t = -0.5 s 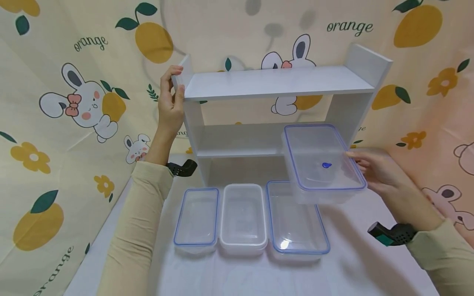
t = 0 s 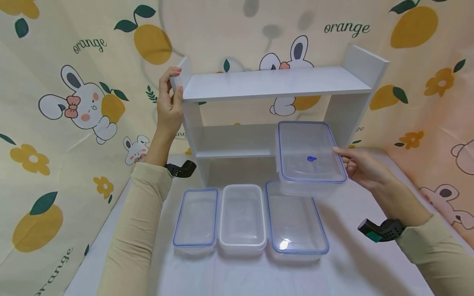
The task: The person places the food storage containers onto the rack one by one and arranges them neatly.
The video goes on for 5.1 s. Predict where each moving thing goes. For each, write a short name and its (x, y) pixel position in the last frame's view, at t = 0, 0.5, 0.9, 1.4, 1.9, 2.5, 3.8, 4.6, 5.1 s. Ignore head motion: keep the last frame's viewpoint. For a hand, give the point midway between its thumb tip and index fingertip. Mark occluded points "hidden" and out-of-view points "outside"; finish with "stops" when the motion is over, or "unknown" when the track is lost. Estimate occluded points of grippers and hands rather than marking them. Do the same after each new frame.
clear container with blue rim and blue valve: hidden (303, 152) (296, 148) (287, 146) (279, 142) (268, 140) (252, 138) (233, 137) (225, 135)

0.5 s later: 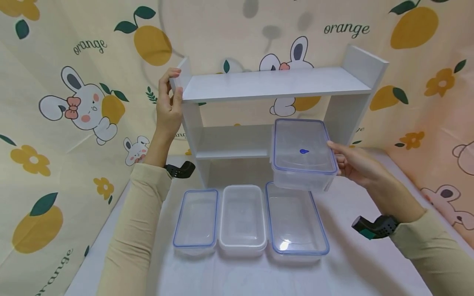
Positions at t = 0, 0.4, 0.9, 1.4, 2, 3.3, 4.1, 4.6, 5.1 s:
clear container with blue rim and blue valve: (303, 153) (296, 149) (287, 147) (278, 143) (268, 141) (252, 139) (233, 138) (225, 135) (225, 135)
right hand: (330, 148) (324, 146) (317, 147) (306, 142) (295, 142) (281, 140) (259, 139) (252, 136) (259, 149)

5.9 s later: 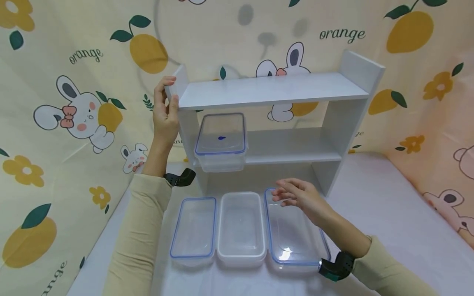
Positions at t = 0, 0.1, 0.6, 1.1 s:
right hand: (282, 184) (286, 188) (305, 206) (325, 217)

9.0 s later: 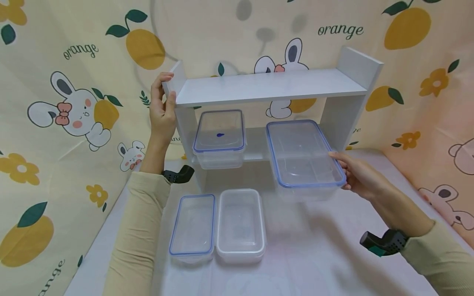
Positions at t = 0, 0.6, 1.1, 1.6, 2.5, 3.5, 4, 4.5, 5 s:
large clear container with blue rim: (303, 159) (300, 154) (296, 149) (295, 143) (295, 143) (294, 143) (290, 139) (283, 133) (283, 132)
right hand: (333, 161) (330, 156) (326, 151) (324, 143) (333, 155) (319, 163) (315, 157) (306, 151) (307, 151)

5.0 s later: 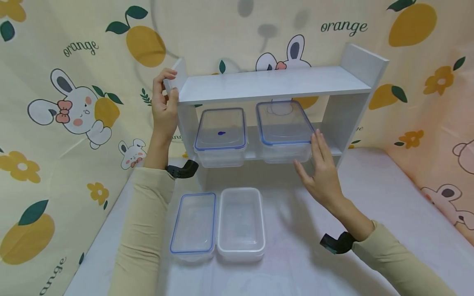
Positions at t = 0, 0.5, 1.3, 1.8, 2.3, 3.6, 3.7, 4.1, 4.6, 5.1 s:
right hand: (309, 150) (312, 161) (288, 184) (275, 197) (271, 206) (263, 220) (264, 221) (266, 220) (268, 220) (273, 219)

